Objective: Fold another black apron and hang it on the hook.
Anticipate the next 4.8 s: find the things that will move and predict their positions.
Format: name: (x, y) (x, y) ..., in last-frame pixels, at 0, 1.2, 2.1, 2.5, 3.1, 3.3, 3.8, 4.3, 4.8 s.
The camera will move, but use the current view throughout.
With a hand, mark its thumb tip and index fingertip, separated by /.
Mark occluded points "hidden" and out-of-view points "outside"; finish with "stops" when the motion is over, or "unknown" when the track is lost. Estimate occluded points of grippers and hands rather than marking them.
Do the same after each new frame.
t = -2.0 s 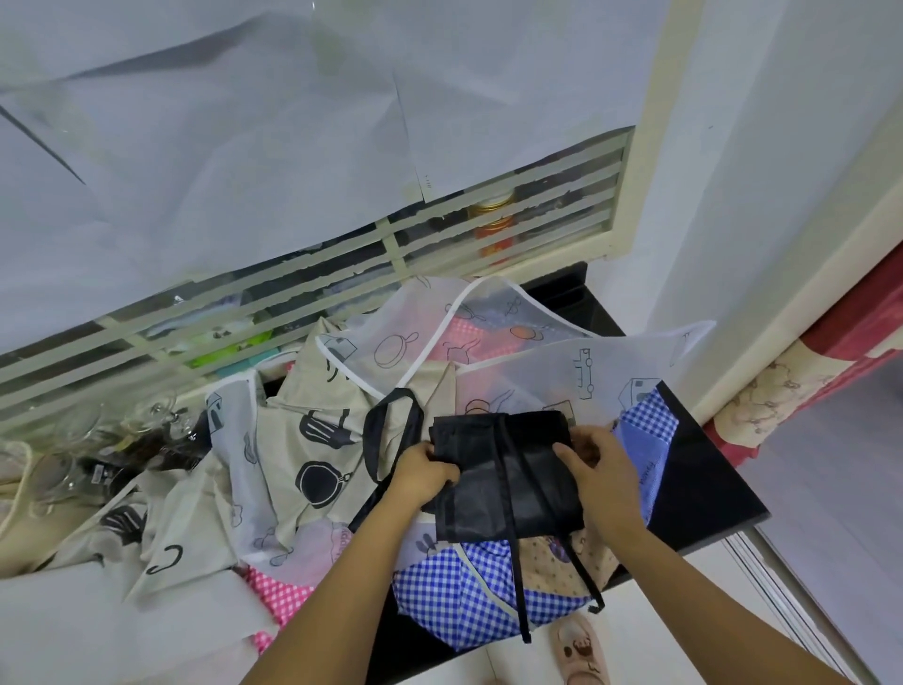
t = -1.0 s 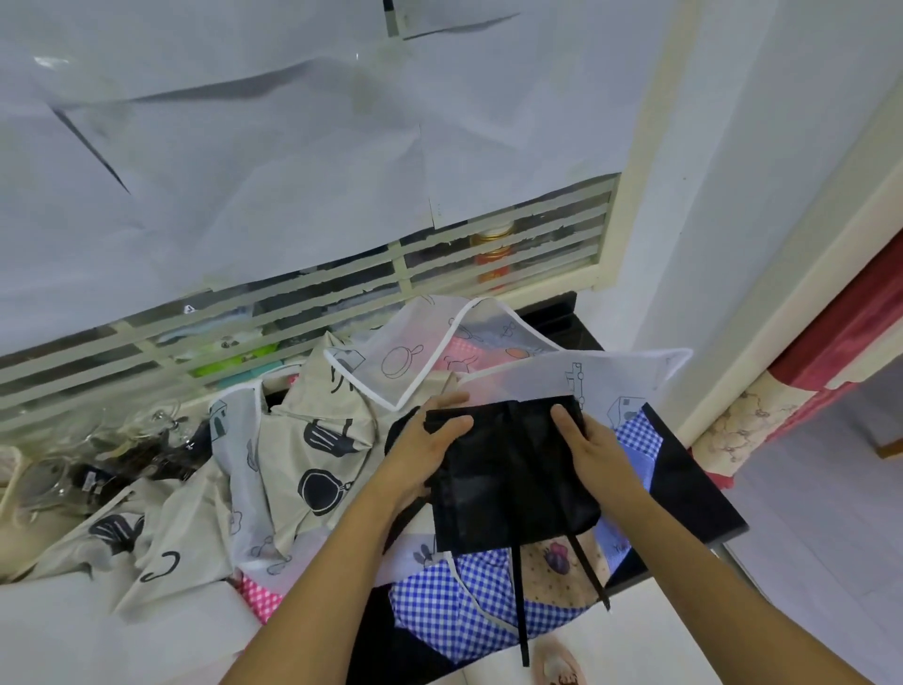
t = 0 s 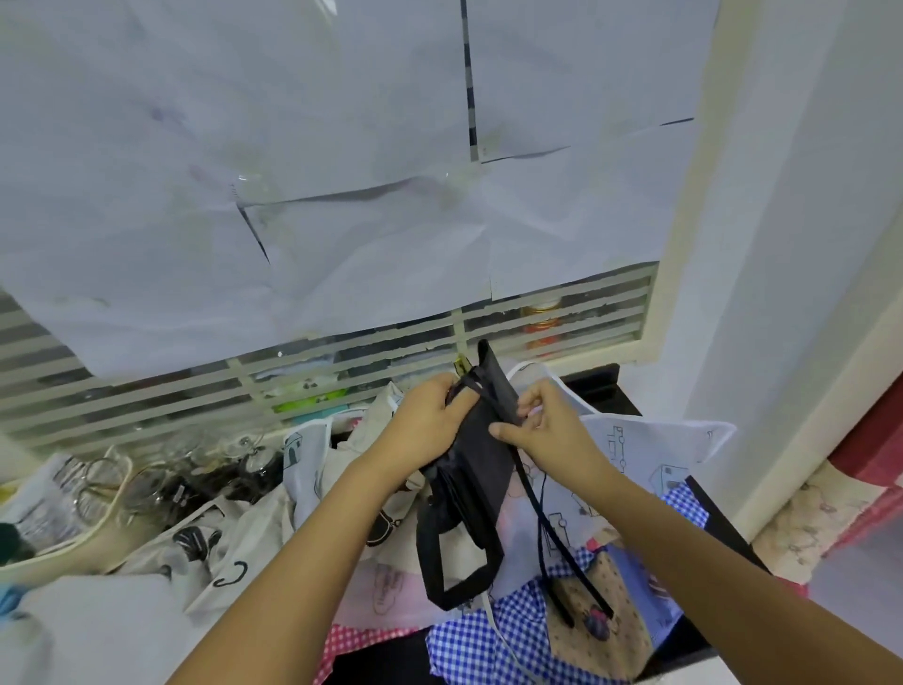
black apron with yellow print: (477, 452) (537, 538) (539, 563) (517, 554) (522, 555) (527, 555) (521, 539) (538, 528) (553, 532)
left hand: (479, 383)/(473, 409) (494, 460)/(491, 433) (515, 563)/(527, 557) (492, 580)/(512, 578) (522, 607)/(526, 566) (529, 632)/(543, 580) (486, 512)/(517, 511) (518, 549)/(533, 527) (523, 543)/(540, 511)
right hand: (492, 427)/(515, 412) (515, 494)/(506, 476) (557, 530)/(559, 540) (603, 576)/(553, 551) (561, 537)/(584, 572) (570, 513)/(578, 542) (560, 500)/(576, 524) (577, 469)/(581, 491) (565, 467)/(595, 485)

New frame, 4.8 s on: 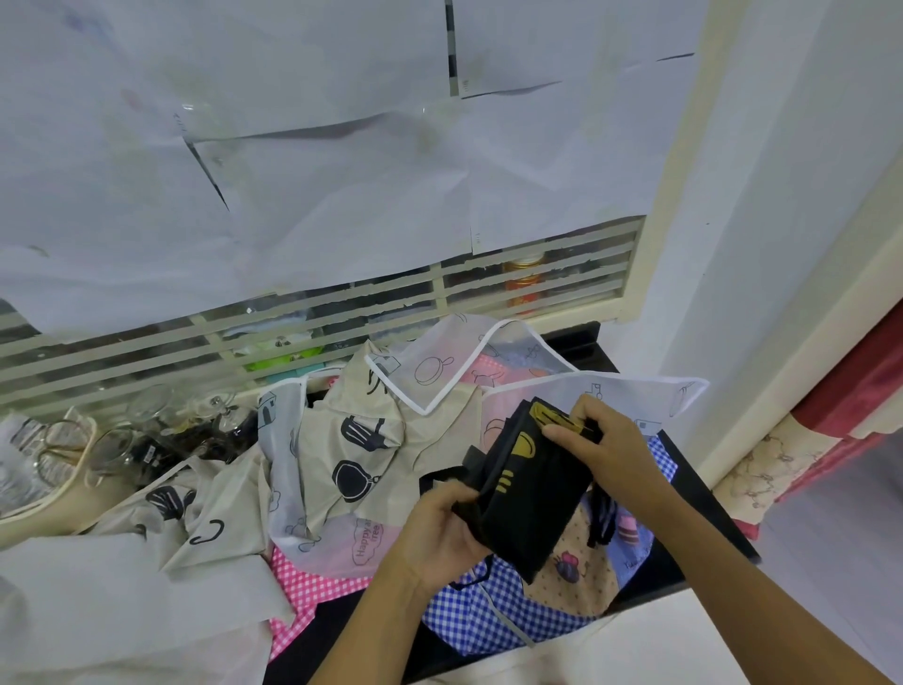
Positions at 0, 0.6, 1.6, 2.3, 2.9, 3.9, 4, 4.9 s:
black apron with yellow print: (529, 487) (508, 463) (529, 469) (465, 496) (466, 485) (480, 536) (485, 535) (476, 536)
left hand: (498, 499)/(516, 467) (481, 472)/(484, 458) (513, 469)/(526, 431) (460, 483)/(464, 486) (449, 466)/(443, 472) (466, 490)/(455, 501) (456, 478)/(453, 502) (488, 565)/(443, 462)
right hand: (543, 425)/(571, 442) (602, 398)/(547, 429) (528, 445)/(514, 417) (676, 283)/(684, 309) (555, 444)/(583, 452) (577, 420)/(572, 432) (566, 417)/(564, 417) (528, 422)/(515, 427)

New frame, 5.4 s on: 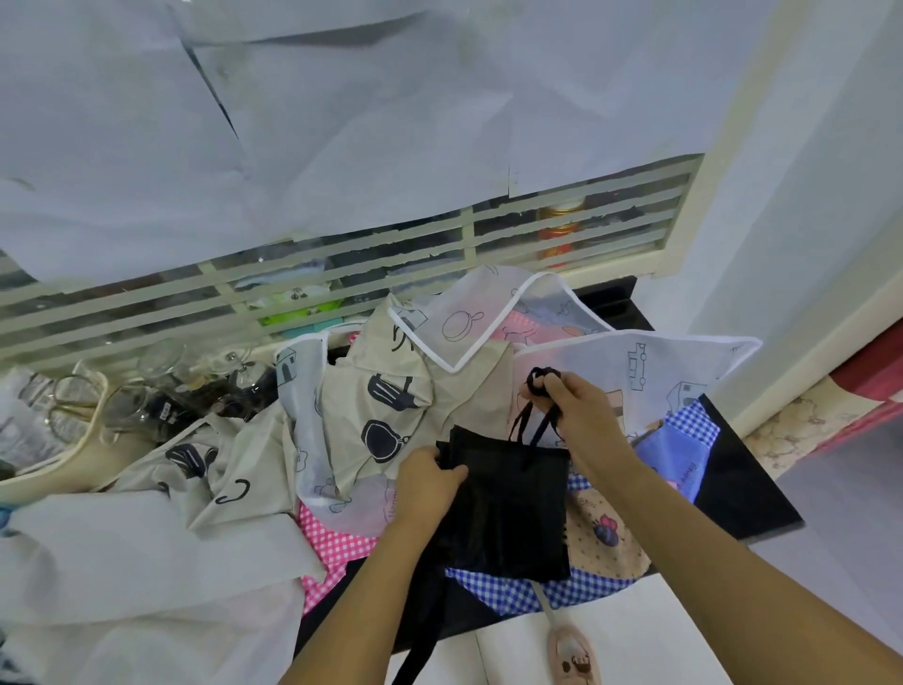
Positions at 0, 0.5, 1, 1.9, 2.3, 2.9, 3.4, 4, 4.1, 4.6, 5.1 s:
black apron with yellow print: (508, 506) (495, 501) (513, 486) (550, 497) (540, 508) (499, 323) (501, 228) (531, 286) (545, 293) (592, 268) (522, 233)
left hand: (464, 466)/(456, 467) (471, 462)/(470, 466) (481, 457)/(480, 465) (586, 522)/(553, 476) (546, 503)/(526, 497) (514, 315)/(499, 301) (514, 223)/(502, 193) (511, 251)/(516, 271) (516, 281)/(530, 290) (525, 195)/(604, 231) (486, 181)/(498, 198)
right hand: (545, 377)/(531, 382) (501, 459)/(492, 461) (536, 514)/(533, 515) (559, 473)/(558, 489) (568, 496)/(567, 497) (660, 299)/(543, 301) (515, 295)/(488, 227) (543, 294)/(516, 244) (556, 288)/(533, 245) (635, 268)/(587, 222) (584, 278)/(550, 211)

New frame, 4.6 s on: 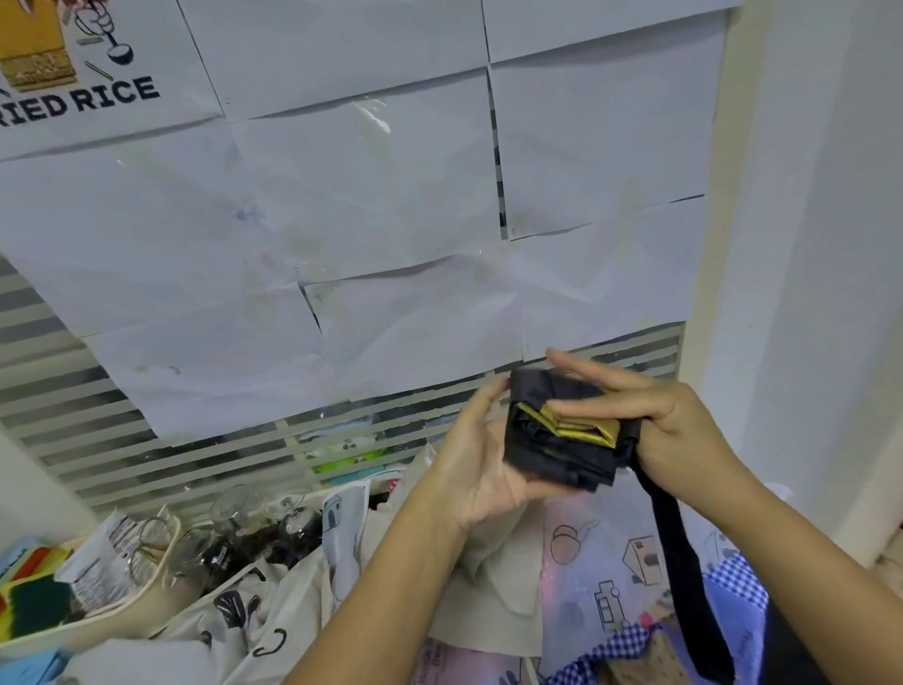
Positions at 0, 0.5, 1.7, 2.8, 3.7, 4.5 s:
black apron with yellow print: (567, 428) (516, 402) (496, 368) (426, 378) (577, 459) (524, 381)
left hand: (514, 378)/(576, 400) (489, 368)/(501, 375) (494, 334)/(476, 360) (434, 373)/(452, 373) (589, 442)/(602, 434) (500, 359)/(537, 368)
right hand: (602, 427)/(549, 400) (563, 435)/(533, 388) (519, 454)/(515, 458) (649, 380)/(591, 373) (625, 323)/(622, 310) (542, 428)/(533, 363)

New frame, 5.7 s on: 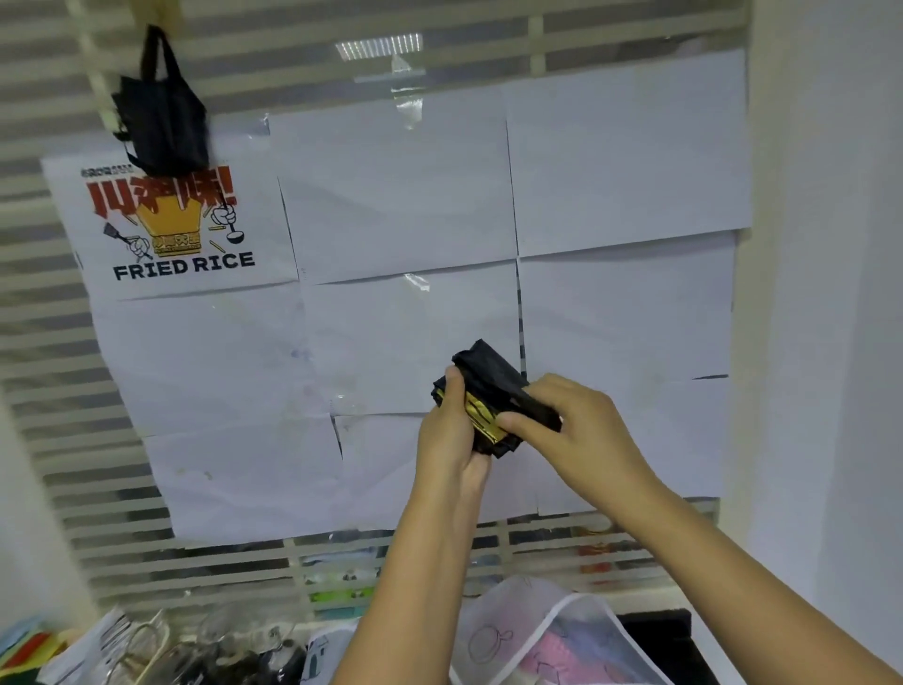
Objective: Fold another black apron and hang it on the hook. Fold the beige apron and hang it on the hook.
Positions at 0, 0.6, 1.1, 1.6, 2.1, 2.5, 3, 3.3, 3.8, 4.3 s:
black apron with yellow print: (487, 395) (459, 302) (440, 255) (430, 242) (470, 200) (484, 94) (492, 27) (489, 52) (492, 82) (493, 76)
left hand: (459, 364)/(491, 382) (436, 297)/(453, 293) (426, 250)/(434, 243) (417, 281)/(455, 258) (472, 232)/(490, 221) (492, 120)/(493, 112) (503, 43)/(493, 50) (499, 70)/(492, 72) (498, 101)/(493, 105) (484, 164)/(463, 161)
right hand: (499, 416)/(505, 422) (485, 334)/(514, 352) (466, 220)/(483, 245) (481, 188)/(460, 179) (468, 107)/(459, 119) (500, 17)/(488, 15) outside outside (499, 16)/outside (524, 73)/(528, 35)

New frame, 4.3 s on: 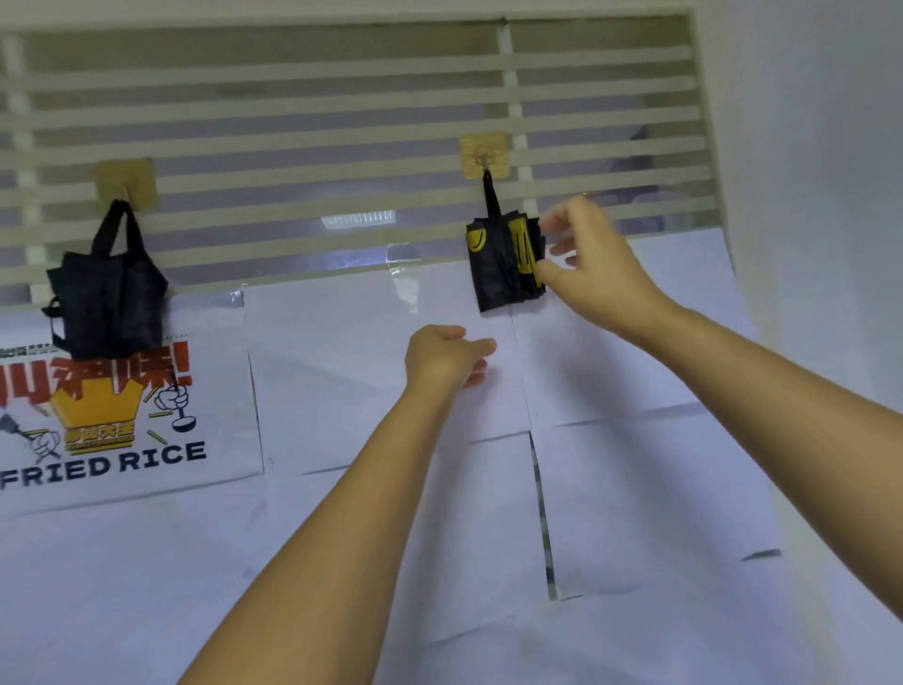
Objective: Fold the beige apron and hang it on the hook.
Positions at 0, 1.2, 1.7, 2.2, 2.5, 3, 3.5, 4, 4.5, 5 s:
left hand: (496, 342)/(468, 335) outside outside outside unknown
right hand: (540, 259)/(541, 225) outside outside outside unknown

